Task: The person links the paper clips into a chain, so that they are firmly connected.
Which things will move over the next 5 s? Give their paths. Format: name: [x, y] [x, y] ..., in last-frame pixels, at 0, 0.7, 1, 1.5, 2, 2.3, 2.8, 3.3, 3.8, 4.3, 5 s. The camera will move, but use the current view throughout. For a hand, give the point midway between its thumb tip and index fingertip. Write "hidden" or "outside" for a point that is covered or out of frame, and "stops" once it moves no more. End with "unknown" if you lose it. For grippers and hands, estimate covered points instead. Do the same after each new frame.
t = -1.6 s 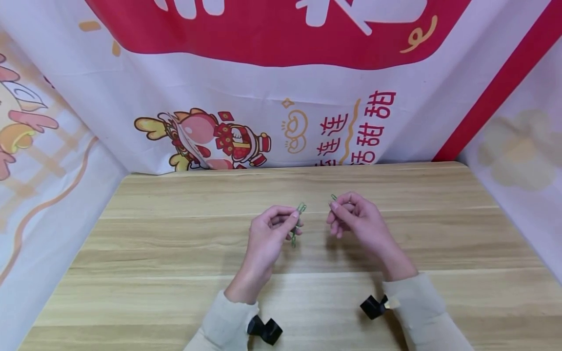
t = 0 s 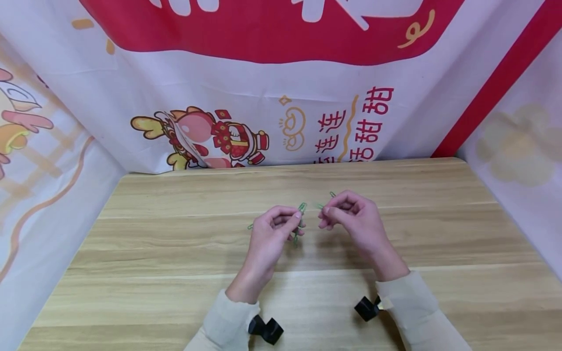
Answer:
green paper clip chain: [296, 228] [296, 228] [296, 228] [296, 229] [300, 231] [300, 231] [299, 232] [297, 230] [296, 234] [297, 238] [287, 239]
green paper clip: [321, 207] [320, 205] [316, 203] [316, 204] [313, 206] [311, 208] [310, 207] [313, 208] [313, 213] [310, 218] [297, 210]
right hand: [321, 208] [320, 203] [318, 203] [317, 203] [312, 208] [311, 209] [311, 208] [316, 206] [313, 209] [309, 212] [356, 216]

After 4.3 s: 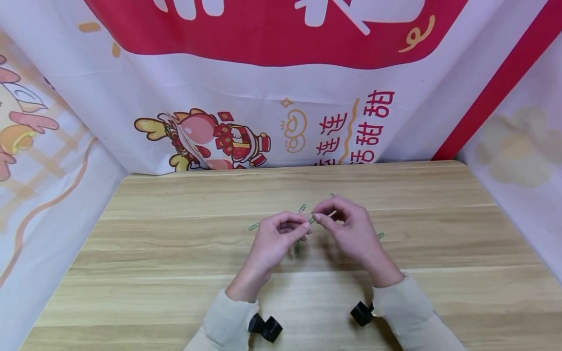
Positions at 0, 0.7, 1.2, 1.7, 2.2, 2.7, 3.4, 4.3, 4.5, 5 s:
green paper clip chain: [299, 239] [289, 240] [282, 238] [287, 237] [291, 236] stops
green paper clip: [312, 219] [299, 211] [292, 209] [298, 211] [302, 212] [304, 212] [305, 213] stops
green paper clip: hidden [348, 226] [348, 226] [345, 228] [331, 209] [323, 205] [318, 210] [321, 209] stops
left hand: [304, 223] [292, 215] [286, 213] [292, 216] [295, 218] [297, 217] stops
right hand: [311, 213] [356, 218] [347, 227] [342, 226] [331, 212] [324, 207] [319, 210] [321, 209] [323, 208] [324, 205]

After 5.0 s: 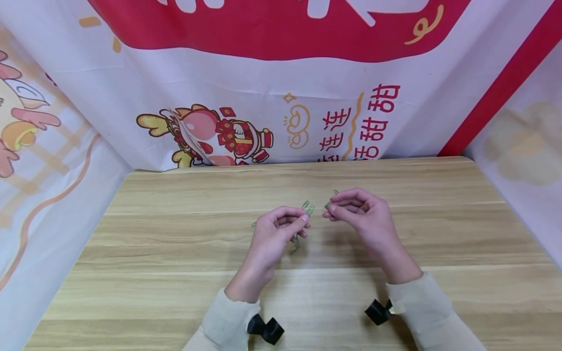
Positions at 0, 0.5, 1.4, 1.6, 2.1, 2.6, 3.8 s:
green paper clip: [328, 206] [322, 208] [318, 213] [318, 214] [318, 215] [319, 212] [309, 210]
right hand: [327, 202] [324, 206] [319, 209] [318, 211] [317, 213] [325, 206] [376, 236]

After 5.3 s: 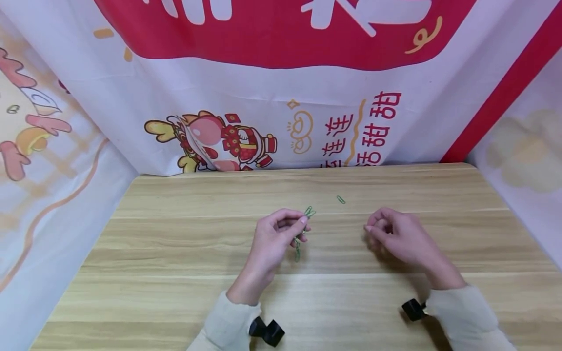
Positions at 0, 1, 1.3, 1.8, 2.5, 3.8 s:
green paper clip: [366, 227] [316, 205] [316, 205] [315, 207] [320, 205] [317, 209]
right hand: [362, 227] [342, 224] [325, 211] [315, 207] [320, 206] [318, 211]

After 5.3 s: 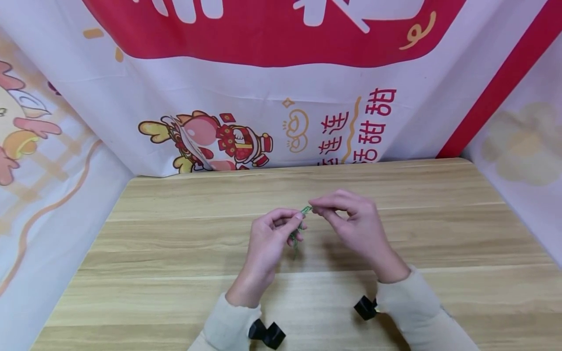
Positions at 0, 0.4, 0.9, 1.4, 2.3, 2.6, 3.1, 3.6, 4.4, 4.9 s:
green paper clip: [310, 208] [308, 208] [306, 210] [309, 213] [312, 220] [308, 213] stops
green paper clip: hidden hidden hidden hidden [337, 196] [337, 196] [337, 199] [330, 204] [325, 209] [320, 207]
left hand: [298, 215] [298, 216] [298, 216] [299, 217] [306, 224] [300, 219] stops
right hand: [311, 207] [308, 208] [306, 210] [309, 215] [310, 216] [339, 196] [335, 200] [324, 200] [322, 205] [317, 207]

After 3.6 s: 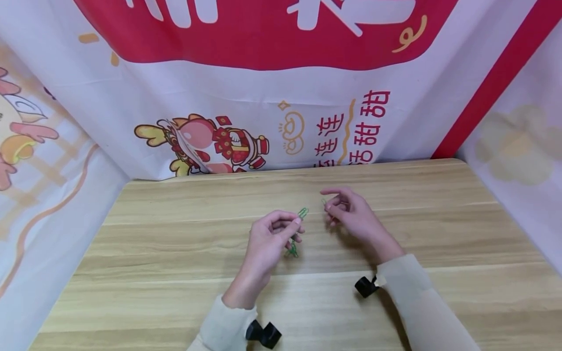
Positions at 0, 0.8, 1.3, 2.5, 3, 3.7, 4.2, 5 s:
green paper clip: [326, 205] [321, 210] [316, 208] [306, 210] [303, 213] [308, 218] [296, 212] [294, 211]
right hand: [321, 201] [318, 206] [313, 208] [304, 212] [302, 214] [307, 217] [301, 207] [303, 218]

